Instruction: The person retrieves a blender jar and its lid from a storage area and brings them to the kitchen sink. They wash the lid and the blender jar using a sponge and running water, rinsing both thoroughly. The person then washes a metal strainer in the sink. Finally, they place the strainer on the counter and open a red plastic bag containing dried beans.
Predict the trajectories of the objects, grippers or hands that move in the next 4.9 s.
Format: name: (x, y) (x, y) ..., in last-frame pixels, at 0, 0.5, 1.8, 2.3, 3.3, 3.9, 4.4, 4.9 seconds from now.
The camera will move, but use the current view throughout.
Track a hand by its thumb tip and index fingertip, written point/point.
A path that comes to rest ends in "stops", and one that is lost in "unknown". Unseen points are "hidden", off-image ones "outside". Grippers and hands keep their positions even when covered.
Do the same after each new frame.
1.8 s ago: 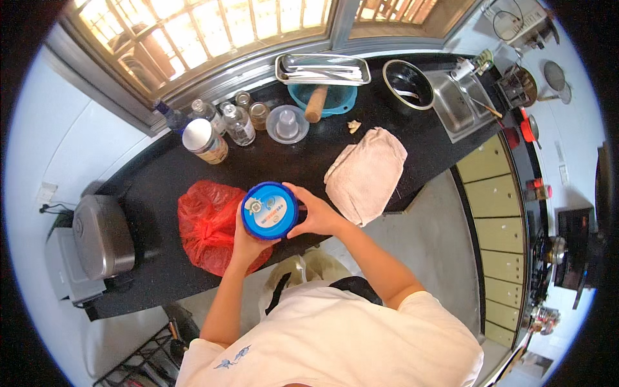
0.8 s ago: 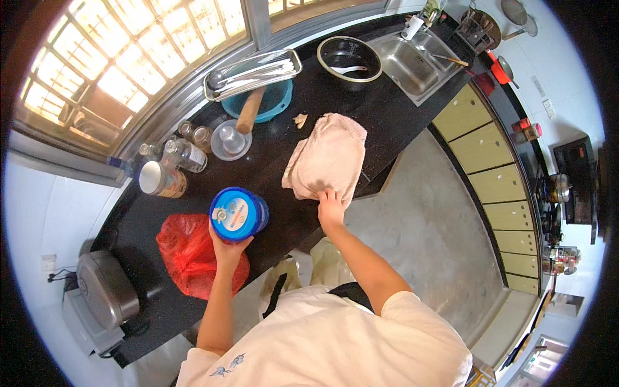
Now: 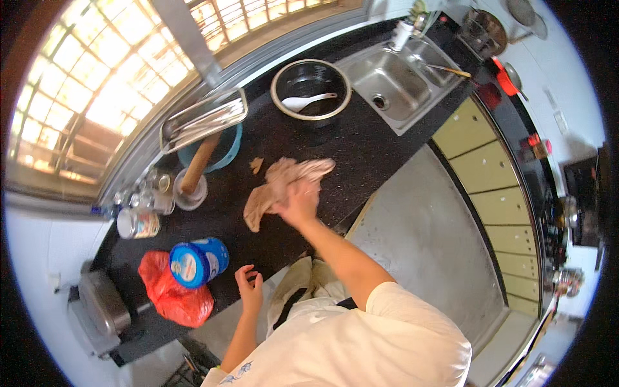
pale pink cloth: (285, 186) (339, 168) hidden hidden hidden hidden hidden hidden
left hand: (259, 276)/(251, 267) (303, 237)/(299, 223) outside outside outside outside outside outside
right hand: (277, 205)/(291, 186) (345, 186)/(349, 170) outside outside outside outside outside outside

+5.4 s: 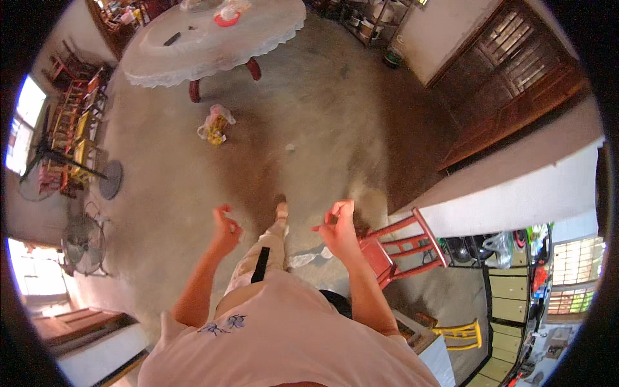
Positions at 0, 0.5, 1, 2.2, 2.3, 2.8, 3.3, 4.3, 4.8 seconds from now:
left hand: (240, 232)/(235, 211) (329, 80)/(328, 74) (333, 29)/(326, 23) outside outside outside outside outside outside
right hand: (321, 226)/(330, 214) (401, 104)/(407, 89) (372, 15)/(376, 12) outside outside outside outside outside outside

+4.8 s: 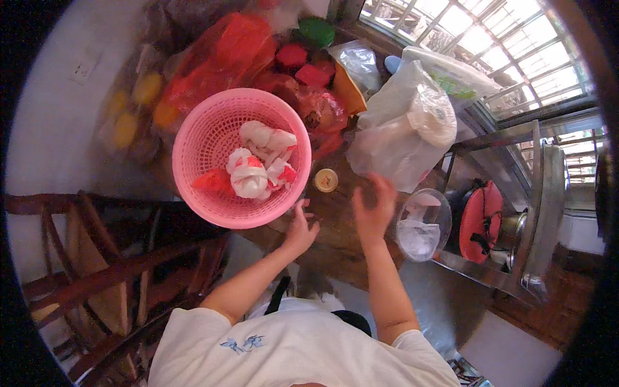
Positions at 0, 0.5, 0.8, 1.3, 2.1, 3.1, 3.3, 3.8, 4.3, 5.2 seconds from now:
translucent plastic cover bag: (404, 131) (407, 122) (409, 130) (394, 169) (377, 209) (458, 180) (484, 82) (529, 119) (379, 131) (390, 156)
clear blender jar with cream handle and base: (408, 138) (409, 131) (417, 133) (404, 176) (364, 217) stops
round cream blender lid: (432, 117) (435, 118) (445, 118) (429, 164) (399, 216) (399, 216) (399, 216) (399, 216) (399, 216) (404, 218)
left hand: (317, 223)/(307, 201) (319, 240)/(320, 227) (310, 245)/(312, 234) (308, 252)/(312, 242) (359, 219)/(336, 160) (407, 143)/(372, 57) (415, 28)/outside (427, 87)/(411, 40) (333, 153)/(332, 128) (275, 100)/(278, 73)
right hand: (358, 191)/(373, 174) (370, 135)/(389, 135) (390, 143)/(400, 145) (402, 198)/(413, 187) (387, 267)/(399, 252) (546, 235)/(591, 179) (490, 197)/(579, 147) (534, 168)/(543, 160) (387, 165)/(380, 160) (390, 226)/(418, 212)

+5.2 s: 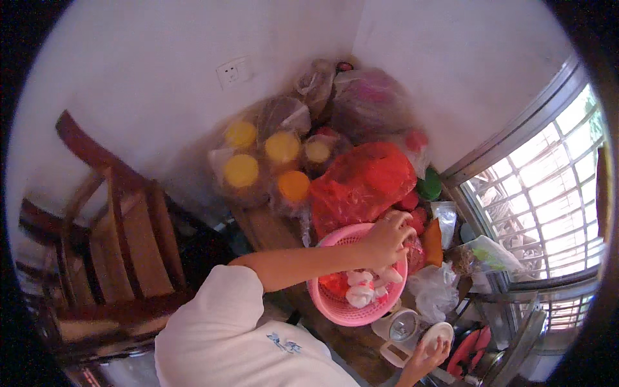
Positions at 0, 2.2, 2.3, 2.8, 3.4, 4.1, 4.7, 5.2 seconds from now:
clear blender jar with cream handle and base: (399, 331) outside outside outside outside hidden hidden hidden
round cream blender lid: (436, 341) outside outside outside hidden hidden hidden hidden
left hand: (404, 251)/(415, 235) outside outside outside unknown
right hand: (424, 343)/(442, 338) outside outside outside unknown

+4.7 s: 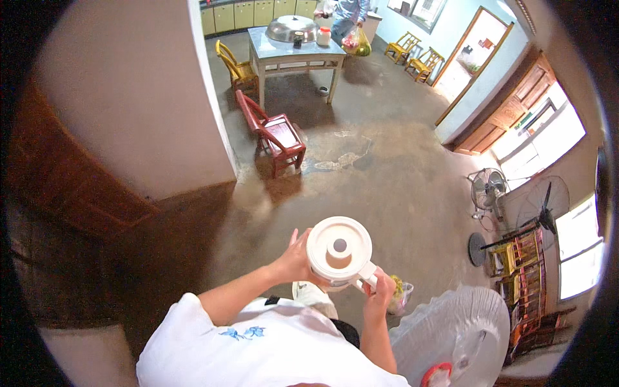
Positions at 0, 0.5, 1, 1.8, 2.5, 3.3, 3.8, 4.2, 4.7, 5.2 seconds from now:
clear blender jar with cream handle and base: (339, 269) (399, 148) (425, 96) (408, 49) (370, 22) (323, 2) outside outside outside outside
round cream blender lid: (339, 249) (395, 136) (424, 89) (405, 46) (366, 20) (319, 1) outside outside outside outside
left hand: (324, 290)/(325, 234) (391, 169)/(382, 133) (421, 106)/(414, 85) (407, 57)/(397, 47) (374, 24)/(361, 21) (326, 5)/(314, 3) outside outside outside outside
right hand: (381, 276)/(366, 288) (437, 142)/(418, 155) (451, 93)/(437, 102) (418, 44)/(418, 51) (375, 18)/(376, 21) outside/(325, 1) outside outside outside outside

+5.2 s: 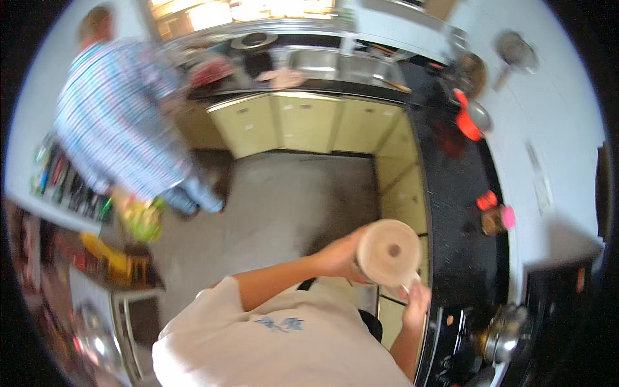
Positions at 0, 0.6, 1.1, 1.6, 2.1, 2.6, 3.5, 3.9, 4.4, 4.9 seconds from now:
clear blender jar with cream handle and base: (385, 266) (439, 159) (461, 149) (464, 149) (463, 149) (464, 149) (463, 151) (460, 150) (461, 149) (464, 147)
round cream blender lid: (390, 253) (443, 153) (466, 149) (471, 151) (478, 138) (476, 140) (476, 141) (477, 139) (477, 139) (474, 107)
left hand: (372, 282)/(383, 227) (424, 168)/(438, 138) (450, 147)/(471, 138) (454, 145)/(473, 143) (467, 153)/(484, 136) (465, 153)/(485, 139) (468, 156)/(486, 140) (470, 152)/(486, 141) (473, 147)/(485, 140) (475, 99)/(477, 112)
right hand: (413, 283)/(401, 281) (456, 176)/(448, 186) (466, 159)/(458, 166) (461, 158)/(460, 164) (460, 156)/(460, 160) (458, 156)/(459, 160) (460, 157)/(460, 160) (459, 157)/(460, 162) (459, 158)/(460, 162) (464, 160)/(463, 166)

